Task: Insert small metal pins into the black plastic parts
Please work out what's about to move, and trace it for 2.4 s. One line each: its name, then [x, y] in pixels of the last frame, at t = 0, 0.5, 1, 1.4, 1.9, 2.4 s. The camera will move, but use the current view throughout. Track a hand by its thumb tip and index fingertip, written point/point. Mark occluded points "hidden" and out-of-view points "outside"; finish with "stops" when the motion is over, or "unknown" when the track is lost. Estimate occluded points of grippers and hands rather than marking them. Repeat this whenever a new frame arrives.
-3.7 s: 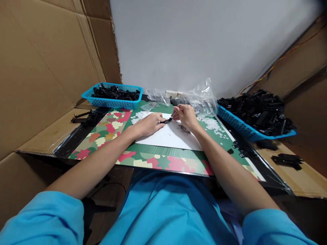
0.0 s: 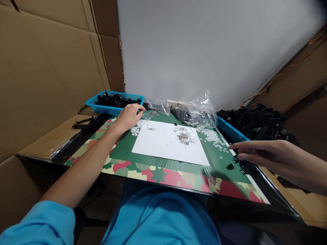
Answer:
left hand: [143, 112]/[146, 111] [116, 91]/[116, 91] unknown

